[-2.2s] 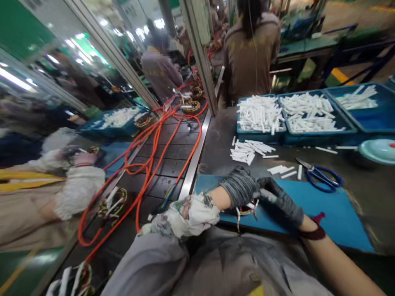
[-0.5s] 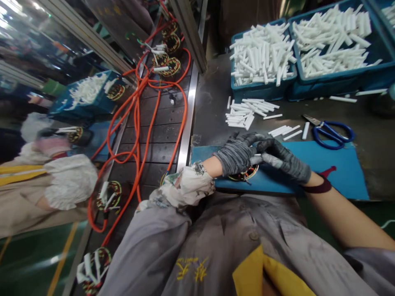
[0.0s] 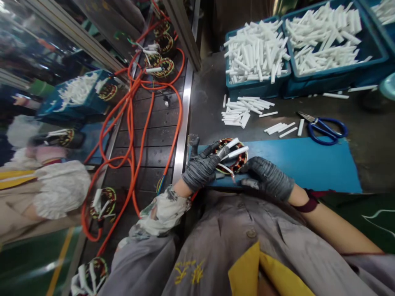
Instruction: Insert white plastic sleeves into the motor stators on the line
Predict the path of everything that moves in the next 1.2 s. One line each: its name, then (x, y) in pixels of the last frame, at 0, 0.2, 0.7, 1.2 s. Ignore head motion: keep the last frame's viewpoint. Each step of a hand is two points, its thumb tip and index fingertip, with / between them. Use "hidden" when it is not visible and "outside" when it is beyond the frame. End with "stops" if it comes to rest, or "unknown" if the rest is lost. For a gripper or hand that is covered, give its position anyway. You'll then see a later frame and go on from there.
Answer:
copper-wound stator with orange cord: (230, 157) (220, 158) (224, 156) (218, 151)
left hand: (225, 173)/(229, 151) (228, 172)/(225, 148) (230, 172)/(237, 158) (220, 162)/(225, 158)
right hand: (241, 183)/(238, 171) (233, 178)/(240, 166) (248, 156)/(251, 175) (280, 135)/(275, 136)

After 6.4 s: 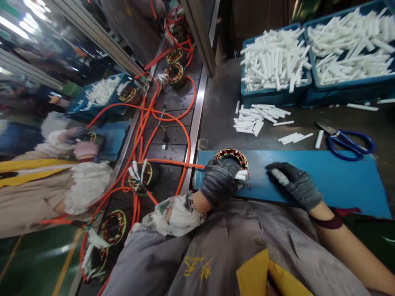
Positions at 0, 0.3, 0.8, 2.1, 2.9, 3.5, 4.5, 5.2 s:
left hand: (241, 182)/(237, 166) (200, 168)/(197, 155) unknown
right hand: (272, 172)/(268, 168) (251, 181)/(245, 166) (247, 187)/(237, 189) (238, 172)/(234, 165) (258, 166)/(253, 156) (259, 169)/(256, 163) unknown

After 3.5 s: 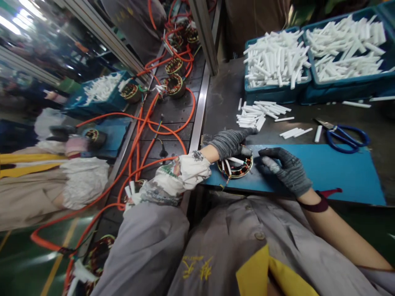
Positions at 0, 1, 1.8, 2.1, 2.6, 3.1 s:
copper-wound stator with orange cord: (235, 163) (235, 163) (235, 163) (234, 165) (236, 162) (223, 155)
left hand: (249, 153)/(254, 133) (236, 158)/(243, 156) (236, 160)/(249, 153) (236, 163)/(244, 162) (236, 170)/(239, 148) (215, 164)/(221, 154)

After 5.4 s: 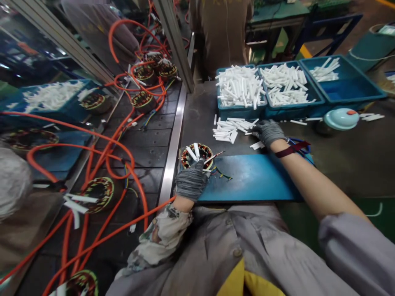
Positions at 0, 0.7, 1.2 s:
right hand: (253, 134)/(252, 133) (222, 159)/(220, 157) (215, 166)/(218, 166)

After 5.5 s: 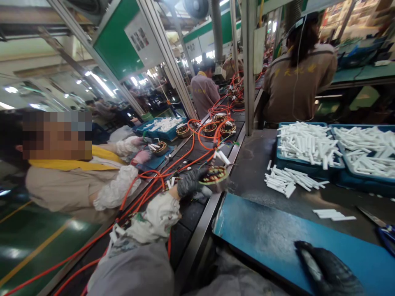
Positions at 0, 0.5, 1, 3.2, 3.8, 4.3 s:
copper-wound stator with orange cord: (214, 177) (250, 199) (251, 200) (264, 213) (264, 216) (266, 213)
left hand: (214, 192)/(218, 175) (235, 196)/(243, 192) (250, 157)/(246, 156) (262, 205)/(266, 203) (276, 212)/(271, 207) (284, 215)/(289, 203)
right hand: (315, 266)/(297, 250) (307, 254)/(297, 244) (271, 191)/(266, 187) (276, 213)/(275, 212) (283, 215)/(282, 209) (298, 237)/(290, 229)

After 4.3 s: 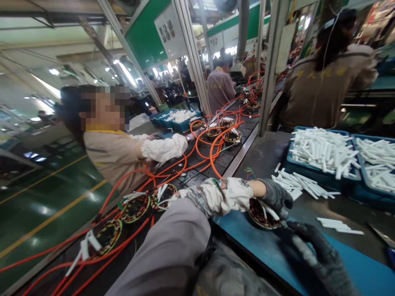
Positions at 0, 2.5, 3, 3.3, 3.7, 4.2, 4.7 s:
copper-wound stator with orange cord: (266, 212) (271, 202) (269, 194) (270, 205) (271, 218) (264, 208) (265, 209)
white plastic sleeve: hidden hidden hidden hidden hidden (329, 220) (291, 227)
left hand: (284, 216)/(292, 207) (266, 220)/(280, 197) (267, 211)/(278, 185) unknown

